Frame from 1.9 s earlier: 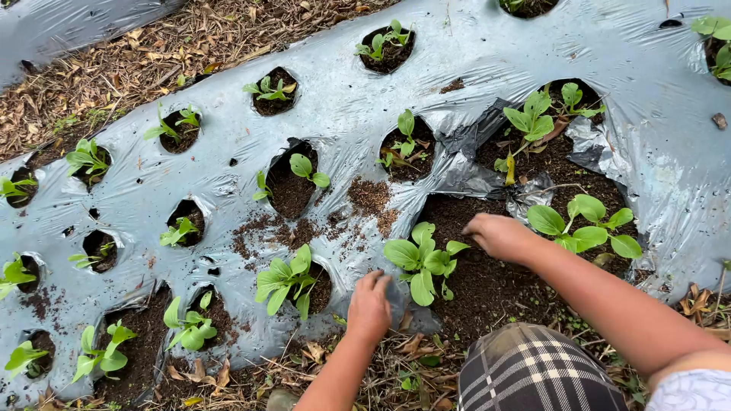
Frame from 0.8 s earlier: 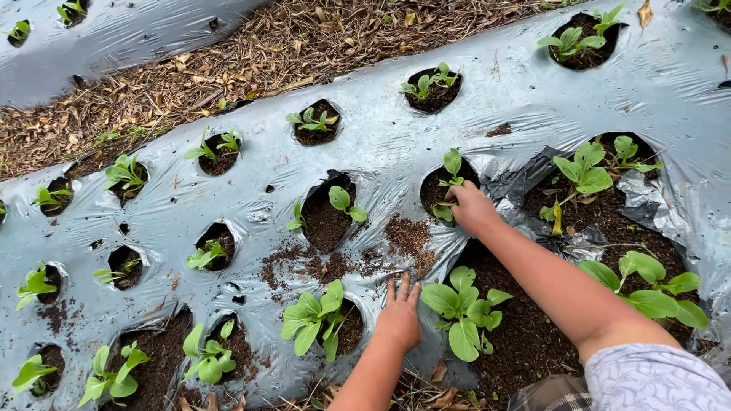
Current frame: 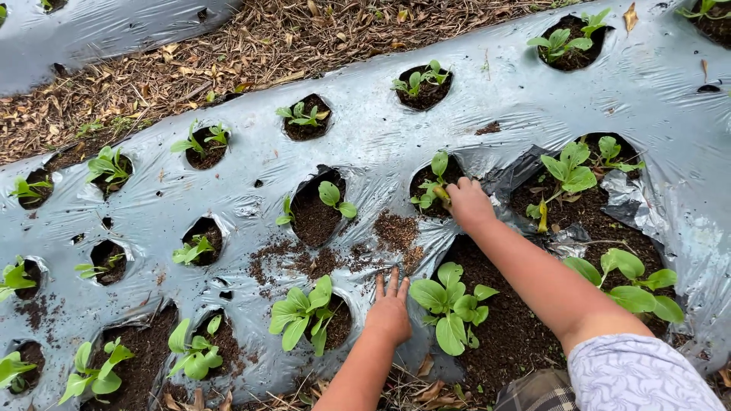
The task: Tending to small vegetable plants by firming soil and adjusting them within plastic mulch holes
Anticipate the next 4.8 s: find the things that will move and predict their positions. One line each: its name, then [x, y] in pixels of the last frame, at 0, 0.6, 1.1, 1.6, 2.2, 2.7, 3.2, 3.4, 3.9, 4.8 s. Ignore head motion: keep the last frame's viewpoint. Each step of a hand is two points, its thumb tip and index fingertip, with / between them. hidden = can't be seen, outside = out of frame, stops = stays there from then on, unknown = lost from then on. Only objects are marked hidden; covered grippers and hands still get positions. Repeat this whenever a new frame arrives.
small wilted yellow-brown leaf: [441, 194] [386, 243] [487, 287] hidden hidden hidden hidden hidden hidden hidden
left hand: [399, 319]/[408, 279] [394, 312]/[395, 283] [410, 361]/[416, 333] [426, 325]/[430, 307] [433, 311]/[426, 298] [428, 318]/[432, 300] [426, 318]/[431, 302] [426, 318]/[433, 302] [426, 317]/[433, 299] [433, 314]/[431, 302]
right hand: [444, 205]/[451, 193] [396, 243]/[386, 239] [496, 303]/[498, 294] [488, 273]/[478, 251] [455, 278]/[450, 277] [453, 211]/[436, 202] [417, 180]/[420, 179] [440, 181]/[425, 176] [437, 164]/[439, 157] [446, 294]/[444, 288]

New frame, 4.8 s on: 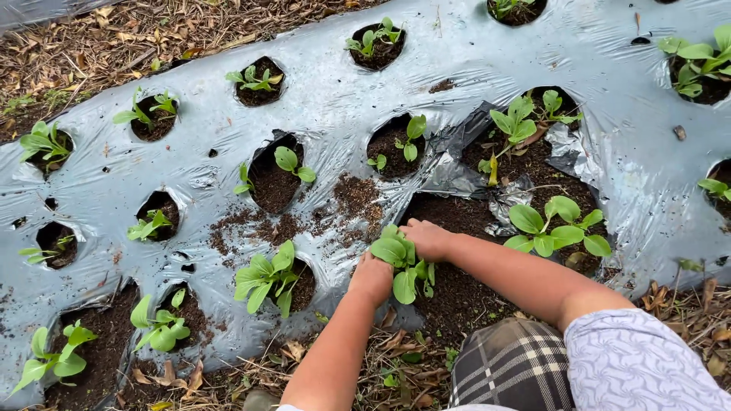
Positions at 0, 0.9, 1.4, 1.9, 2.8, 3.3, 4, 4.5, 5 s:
small mossy stone: [577, 261] [577, 261] [577, 261] [577, 261] [577, 261] [577, 261] hidden hidden [550, 271]
left hand: [390, 272]/[389, 261] [420, 320]/[425, 306] [426, 350]/[436, 344] [403, 344]/[411, 338] [408, 325]/[418, 305] [397, 306]/[408, 278] [426, 325]/[431, 290] [423, 328]/[426, 295] [432, 324]/[437, 291]
right hand: [404, 253]/[403, 248] [458, 274]/[445, 269] [460, 285]/[446, 284] [425, 281]/[423, 270] [443, 296]/[447, 290] [456, 286]/[454, 284] [516, 220]/[519, 204] [503, 197]/[501, 189] [560, 270]/[559, 264]

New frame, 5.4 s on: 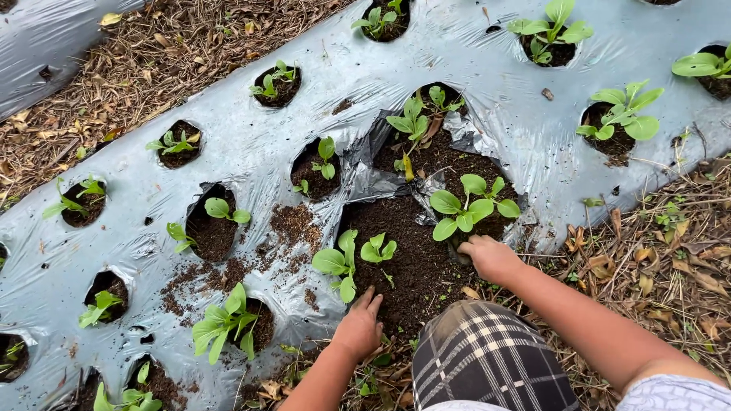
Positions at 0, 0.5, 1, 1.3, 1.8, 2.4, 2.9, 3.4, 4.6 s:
left hand: [382, 323]/[380, 294] [373, 312]/[363, 280] [315, 289]/[315, 280] [307, 246]/[306, 215] [314, 250]/[320, 220] [316, 252]/[323, 218] [318, 247]/[322, 216] [318, 248]/[321, 218] [456, 239]/[454, 226]
right hand: [477, 257]/[461, 252] [408, 251]/[401, 235] [373, 231]/[355, 208] [363, 207]/[362, 173] [364, 206]/[363, 170] [383, 212]/[372, 173] [383, 212]/[372, 175] [380, 198]/[369, 175] [455, 206]/[448, 205]

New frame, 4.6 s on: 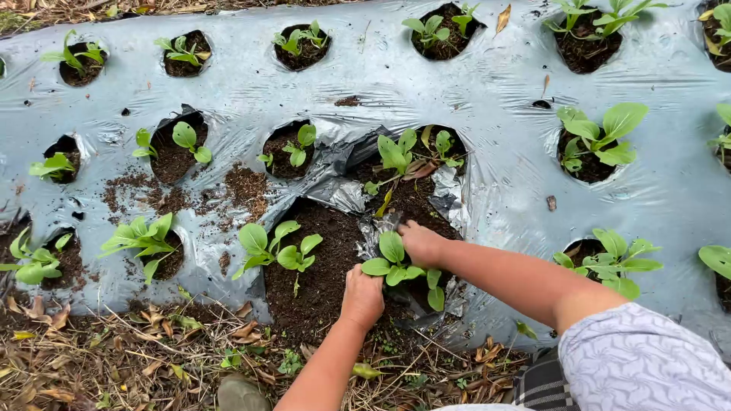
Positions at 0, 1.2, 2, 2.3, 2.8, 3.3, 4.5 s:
left hand: [376, 286]/[382, 273] [392, 326]/[417, 296] [381, 270]/[388, 254] [379, 269]/[386, 250] [353, 222]/[356, 219] [360, 215]/[363, 206] [377, 185]/[379, 175]
right hand: [407, 251]/[402, 246] [454, 295]/[443, 303] [409, 242]/[400, 234] [414, 199]/[414, 163] [433, 168]/[434, 160] [429, 167]/[433, 164] [457, 156]/[450, 149]

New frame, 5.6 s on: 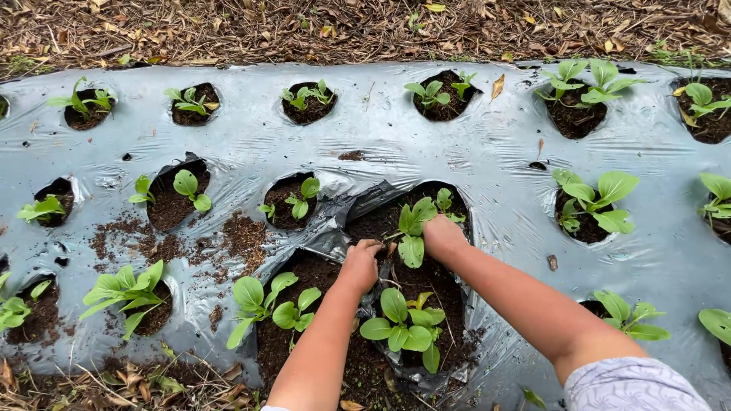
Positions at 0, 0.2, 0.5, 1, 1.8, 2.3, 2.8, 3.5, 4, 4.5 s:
narrow yellow leaf: [395, 280] [395, 280] [395, 280] [395, 280] [395, 280] [395, 280] [372, 285] [384, 340] [369, 342] [368, 357]
left hand: [373, 262]/[381, 248] [375, 262]/[386, 253] [366, 262]/[376, 245] [362, 262]/[372, 248] [387, 302]/[397, 292] [397, 317]/[396, 305] [361, 288]/[355, 272] [370, 321]/[353, 306] [344, 320]/[343, 316] [347, 328]/[347, 323]
right hand: [422, 238]/[429, 230] [426, 277]/[429, 264] [403, 254]/[399, 246] [395, 257]/[380, 250] [451, 346]/[421, 302] [410, 265]/[403, 257] [385, 261]/[376, 255] [443, 287]/[437, 287] [439, 276]/[426, 275] [414, 269]/[406, 263]

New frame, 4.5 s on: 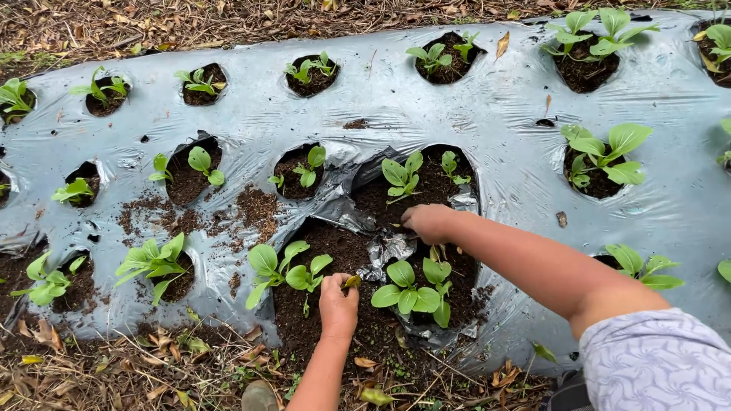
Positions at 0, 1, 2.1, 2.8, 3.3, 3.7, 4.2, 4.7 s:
narrow yellow leaf: [352, 281] [403, 283] [392, 274] [590, 309] hidden hidden hidden hidden
left hand: [352, 289]/[351, 283] [407, 289]/[407, 284] [399, 281]/[394, 277] [609, 338]/[603, 322] [521, 320]/[524, 298] [491, 297]/[515, 266] [488, 290]/[508, 265] [495, 290]/[505, 269]
right hand: [415, 231]/[408, 227] [436, 245]/[432, 244] [420, 259]/[409, 241] [578, 304]/[589, 291] [594, 272]/[580, 266] [550, 259]/[585, 215] stops

